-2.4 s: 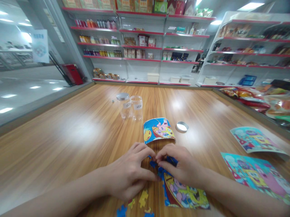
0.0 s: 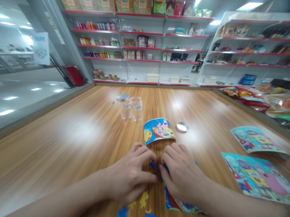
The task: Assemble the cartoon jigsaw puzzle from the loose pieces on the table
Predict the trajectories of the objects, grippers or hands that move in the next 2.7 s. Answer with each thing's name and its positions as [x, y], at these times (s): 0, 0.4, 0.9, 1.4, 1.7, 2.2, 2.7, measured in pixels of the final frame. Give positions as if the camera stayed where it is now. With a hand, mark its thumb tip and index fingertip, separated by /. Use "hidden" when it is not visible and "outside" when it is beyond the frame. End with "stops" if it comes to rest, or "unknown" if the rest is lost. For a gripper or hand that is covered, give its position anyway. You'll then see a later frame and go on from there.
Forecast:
left hand: [145, 182]/[160, 183] [146, 185]/[161, 183] [147, 186]/[158, 185] [151, 189]/[158, 187] [152, 190]/[159, 188] [152, 190]/[160, 188] [153, 191]/[163, 188]
right hand: [163, 165]/[164, 168] [163, 162]/[164, 167] [165, 168]/[165, 169] [166, 172]/[165, 170] [166, 173]/[163, 172] [166, 168]/[162, 169] [169, 146]/[168, 146]

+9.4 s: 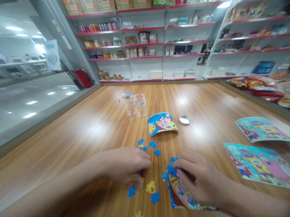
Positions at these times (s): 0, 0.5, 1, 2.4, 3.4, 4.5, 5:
yellow puzzle piece: [151, 187] [152, 187] hidden [149, 177] hidden hidden hidden
left hand: [142, 185]/[143, 180] [153, 195]/[156, 185] [154, 187]/[154, 181] [141, 184]/[139, 185] [162, 178]/[156, 184] [163, 183]/[168, 175] [161, 184]/[164, 175]
right hand: [181, 172]/[176, 174] [179, 171]/[174, 175] [180, 188]/[172, 178] [179, 174]/[171, 170] [177, 168]/[170, 163] stops

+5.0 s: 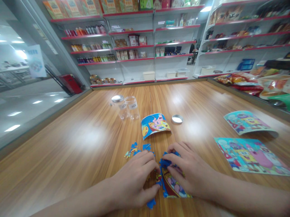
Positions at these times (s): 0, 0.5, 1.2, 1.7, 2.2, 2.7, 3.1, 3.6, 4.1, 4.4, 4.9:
left hand: [157, 187]/[159, 177] [160, 187]/[155, 175] [156, 186]/[158, 176] outside outside [154, 173]/[155, 173] [149, 184]/[152, 172] [153, 171]/[152, 172] [157, 164]/[163, 163] [156, 174]/[155, 173] [153, 176]/[155, 173]

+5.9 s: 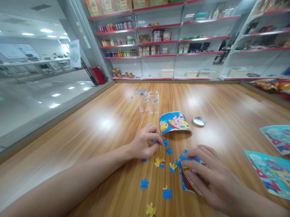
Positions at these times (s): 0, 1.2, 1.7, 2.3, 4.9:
yellow puzzle piece: [151, 210] [161, 192] [158, 190] stops
left hand: [159, 142]/[162, 146] [156, 186]/[158, 187] [155, 165]/[152, 158] [165, 177]/[171, 171] [147, 156]/[152, 162]
right hand: [192, 173]/[183, 169] [193, 163]/[188, 163] stops

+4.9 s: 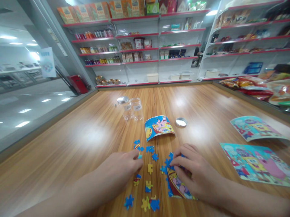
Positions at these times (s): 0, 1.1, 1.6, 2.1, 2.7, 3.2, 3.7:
left hand: [132, 168]/[138, 173] [143, 203]/[145, 198] [143, 206]/[144, 201] [144, 203]/[150, 202] [151, 194]/[153, 202] [157, 161]/[160, 167] [158, 161]/[156, 164]

